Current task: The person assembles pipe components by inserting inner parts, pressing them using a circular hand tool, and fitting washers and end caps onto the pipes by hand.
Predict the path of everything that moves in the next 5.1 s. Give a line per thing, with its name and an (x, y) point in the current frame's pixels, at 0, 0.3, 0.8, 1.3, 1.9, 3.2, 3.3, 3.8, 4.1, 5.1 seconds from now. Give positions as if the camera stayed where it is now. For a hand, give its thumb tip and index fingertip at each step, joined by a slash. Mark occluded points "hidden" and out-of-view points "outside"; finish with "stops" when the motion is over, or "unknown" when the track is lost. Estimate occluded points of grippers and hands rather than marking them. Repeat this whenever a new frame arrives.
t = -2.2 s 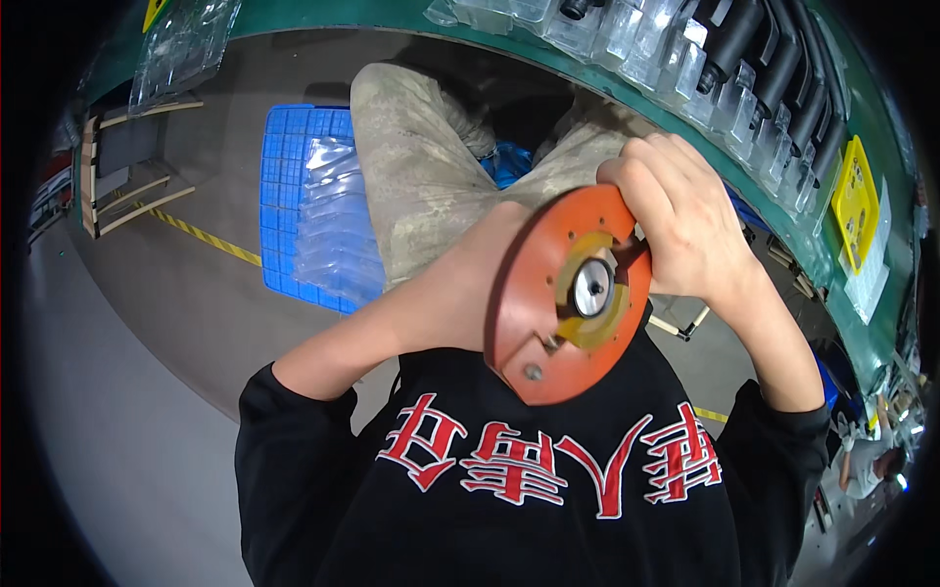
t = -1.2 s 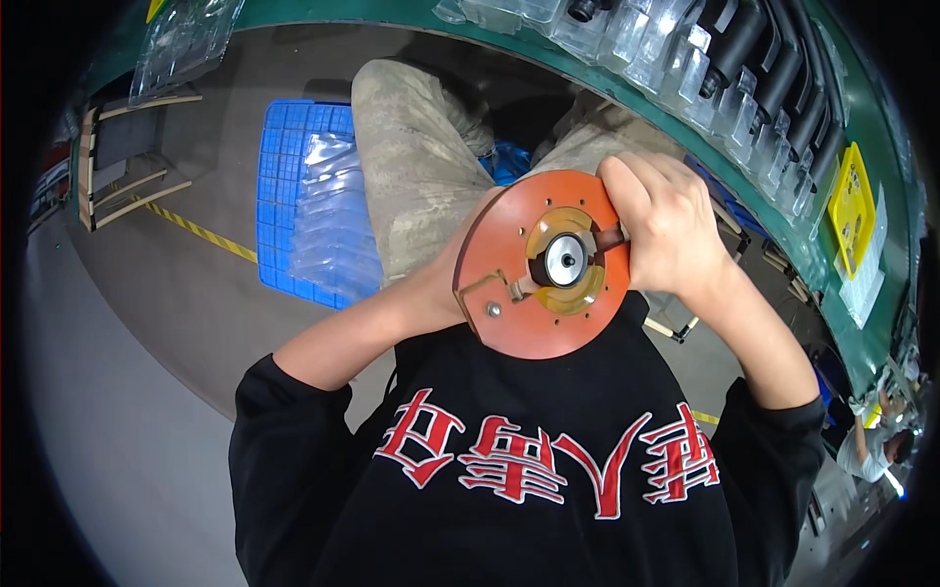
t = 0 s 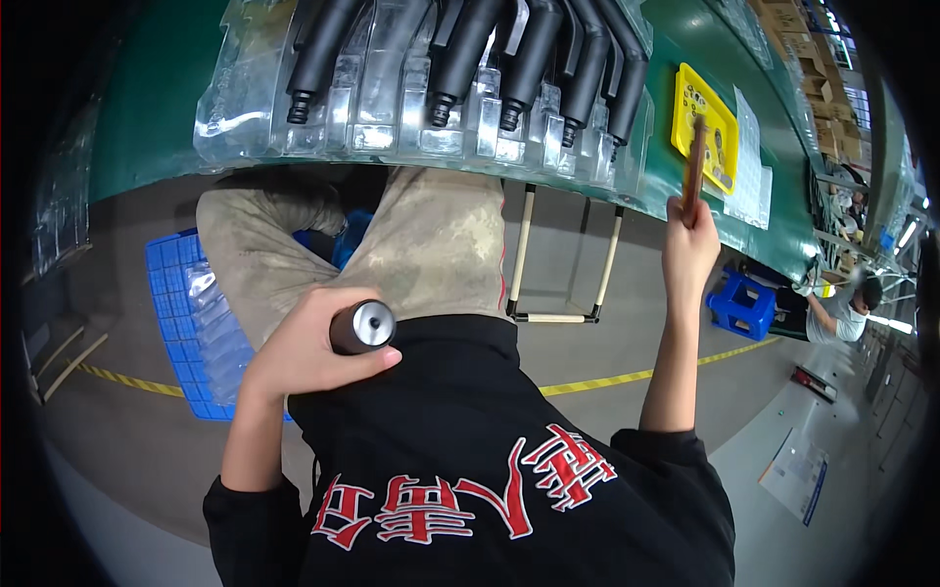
orange circular clamp tool: (695, 169) (674, 133) (667, 124) stops
black bent pipe: (360, 329) (386, 261) (446, 310) (440, 297) (446, 295) (632, 412) (624, 370) (449, 267) (478, 297) outside
left hand: (382, 347)/(370, 336) (404, 307)/(383, 304) (470, 345)/(457, 332) (462, 336)/(448, 327) (459, 339)/(448, 324) (515, 396)/(510, 380) (514, 395)/(507, 379) (459, 306)/(449, 274) (479, 327)/(470, 307) (190, 237)/(206, 162)
right hand: (669, 206)/(677, 210) (654, 171)/(676, 164) (441, 348)/(419, 270) (440, 317)/(421, 252) (446, 313)/(422, 248) (592, 538)/(607, 505) (571, 537)/(592, 494) (400, 283)/(440, 279) (432, 354)/(443, 328) outside

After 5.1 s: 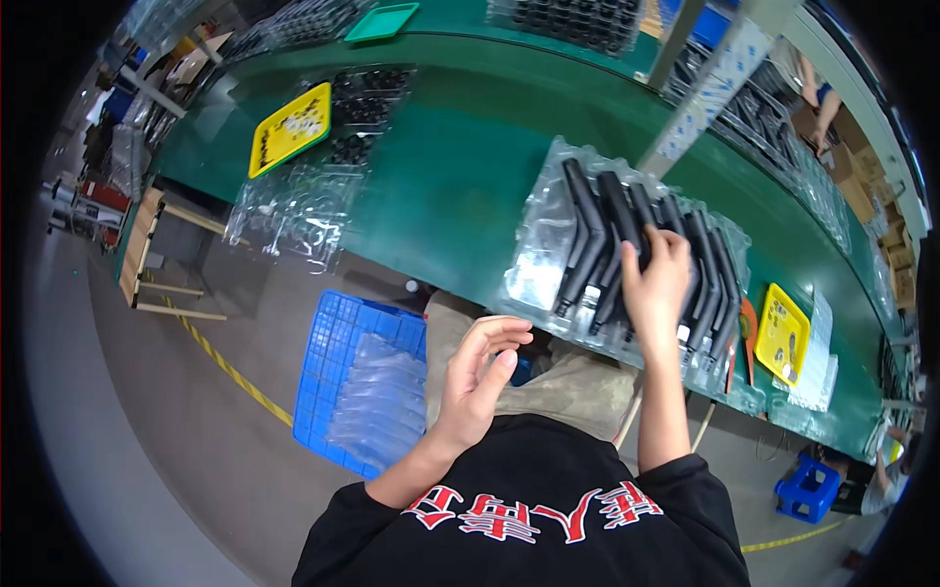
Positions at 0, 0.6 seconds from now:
black bent pipe: (623, 238) (572, 235)
left hand: (511, 357)/(523, 322) (463, 324)/(483, 311)
right hand: (626, 249)/(652, 230) (846, 515)/(846, 506)

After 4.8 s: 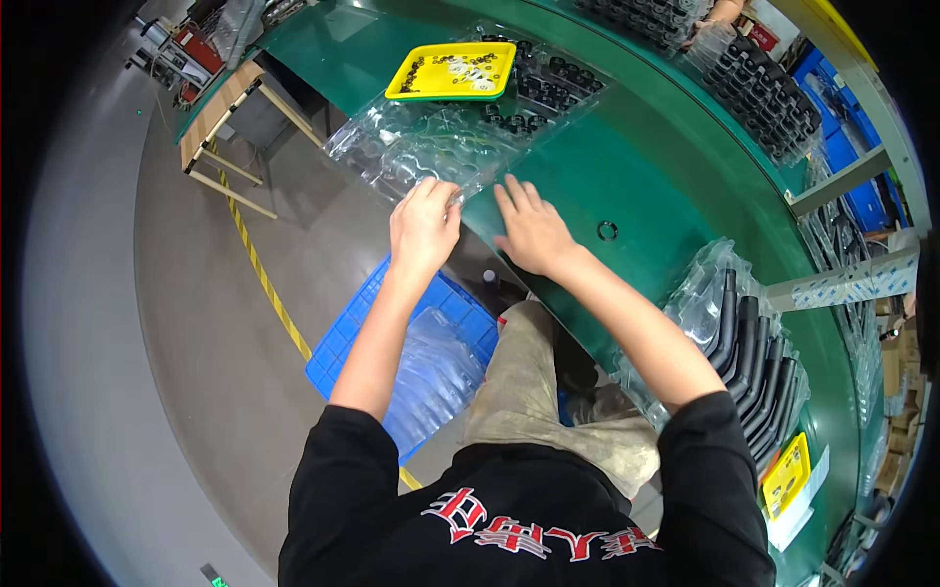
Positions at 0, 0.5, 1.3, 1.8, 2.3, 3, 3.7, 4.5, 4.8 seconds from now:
black bent pipe: (726, 330) (726, 330) (726, 330) (726, 330) (726, 330) (726, 330) (726, 330) (726, 330) (705, 340)
black end cap: hidden hidden (569, 168) (630, 208) stops
left hand: (452, 208)/(455, 193) (442, 210)/(444, 196) (422, 235)/(419, 223) (414, 263)/(408, 238) (611, 309)/(624, 295) (557, 316)/(560, 303) (593, 237)/(590, 219) (717, 294)/(717, 261) (717, 287)/(713, 254)
right hand: (502, 234)/(505, 190) (467, 214)/(482, 183) (565, 172)/(571, 169) (626, 220)/(638, 213) (764, 482)/(767, 469) (767, 493)/(763, 498) (781, 511)/(783, 505) (781, 487)/(782, 483) (714, 462)/(722, 459)

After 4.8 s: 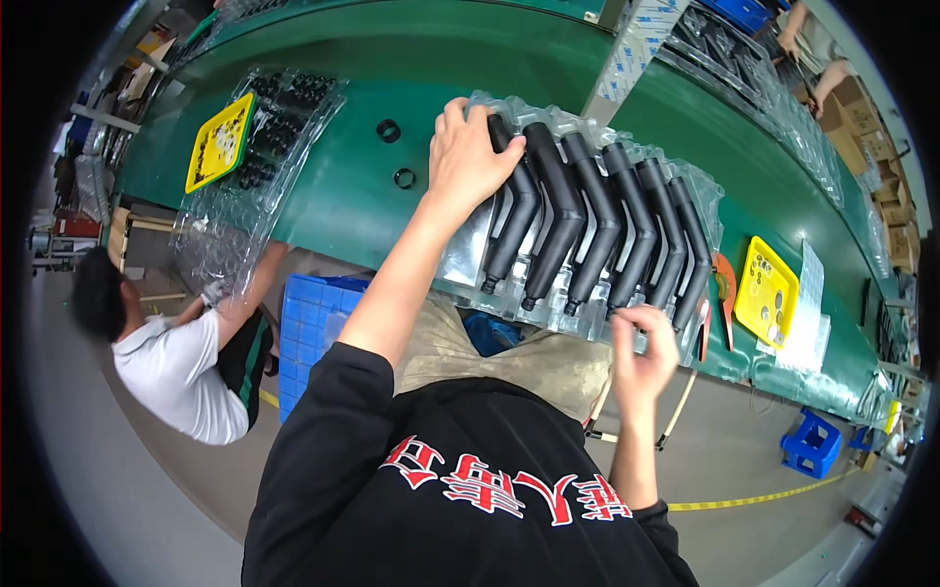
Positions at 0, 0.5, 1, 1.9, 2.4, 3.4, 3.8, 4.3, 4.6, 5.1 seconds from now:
black bent pipe: (521, 201) (521, 207) (526, 190) (519, 387) (519, 395) (462, 344) (458, 338) (445, 339) (457, 371) (453, 365)
left hand: (509, 143)/(484, 117) (538, 155)/(516, 133) (557, 193)/(543, 171) (557, 407)/(559, 374) (525, 393)/(528, 392) (435, 316)/(477, 322) (440, 316)/(477, 320) (429, 314)/(473, 318) (401, 346)/(464, 369) (386, 321)/(447, 347)
right hand: (619, 323)/(624, 315) (557, 303)/(560, 297) (573, 302)/(578, 295) (554, 395)/(557, 370) (521, 393)/(525, 387) (481, 348)/(492, 347) (478, 336)/(489, 342) (473, 349)/(483, 337) (477, 400)/(493, 329) (467, 383)/(468, 355)

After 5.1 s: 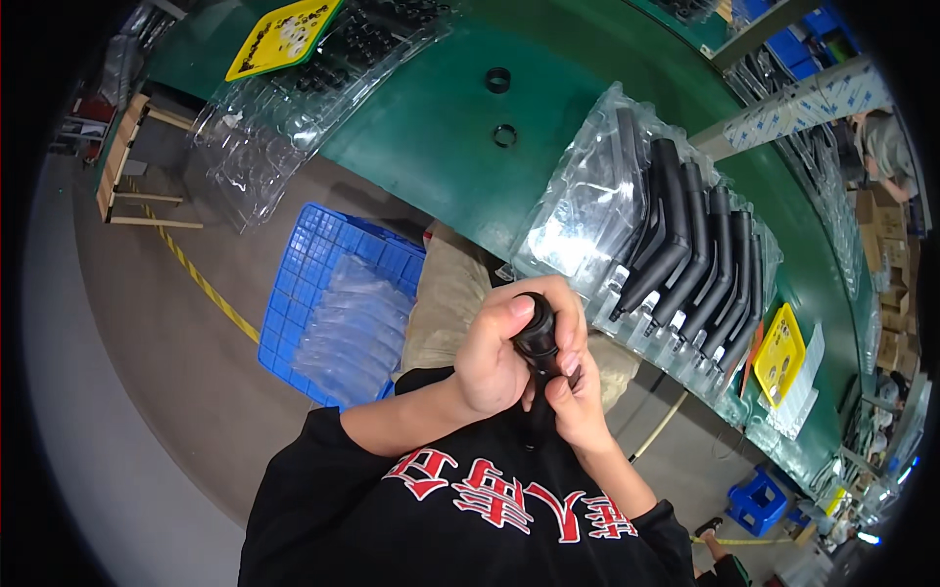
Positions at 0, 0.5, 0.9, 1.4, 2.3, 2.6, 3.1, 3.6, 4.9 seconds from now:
black bent pipe: (540, 357) (553, 347) (424, 317) (509, 352) (625, 351) (636, 369) (638, 380) (634, 377) (627, 361)
white ring washer: hidden hidden hidden hidden hidden (666, 400) (657, 381) (654, 378) (630, 359)
left hand: (521, 299)/(570, 343) (586, 338)/(577, 325) (461, 297)/(440, 302) (537, 353)/(515, 349) (653, 375)/(631, 354) (660, 419)/(633, 378) (667, 415)/(649, 382) (652, 390)/(642, 384) (652, 343)/(621, 368)
right hand: (550, 379)/(543, 346) (576, 342)/(521, 334) (594, 317)/(590, 279) (775, 370)/(772, 367) (784, 334)/(781, 333) (672, 399)/(675, 389) (667, 375)/(670, 366) (662, 371)/(660, 359) (763, 422)/(815, 355)

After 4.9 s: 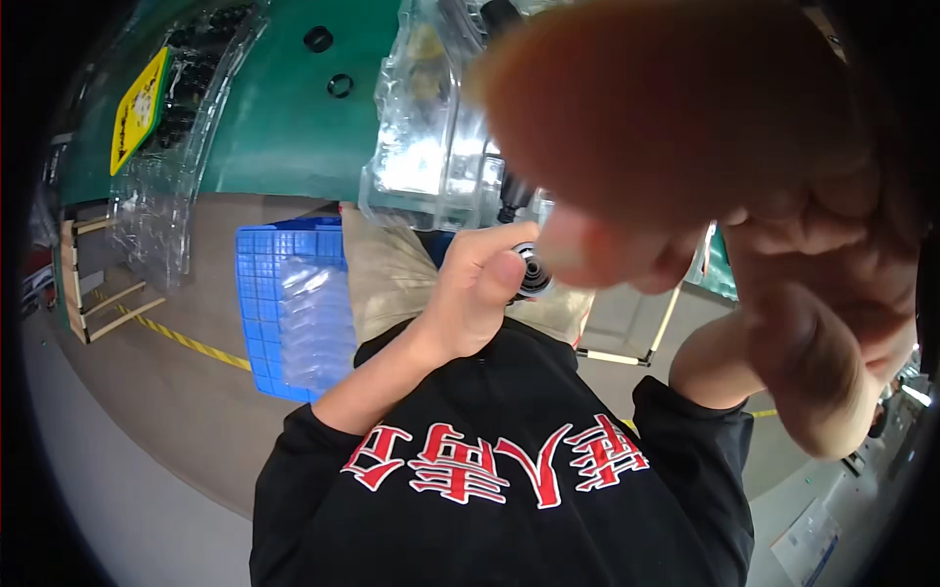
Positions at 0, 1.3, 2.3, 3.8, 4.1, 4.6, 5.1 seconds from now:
left hand: (537, 242)/(536, 281) (539, 264)/(549, 298) (516, 256)/(578, 255) (526, 246)/(547, 286) (503, 256)/(550, 282) (510, 259)/(571, 281) (521, 268)/(573, 277)
right hand: (694, 371)/(786, 158) (749, 365)/(778, 60) (546, 308)/(527, 259) (404, 323)/(348, 244) (585, 332)/(558, 262) (535, 322)/(519, 262) (534, 313)/(511, 256)

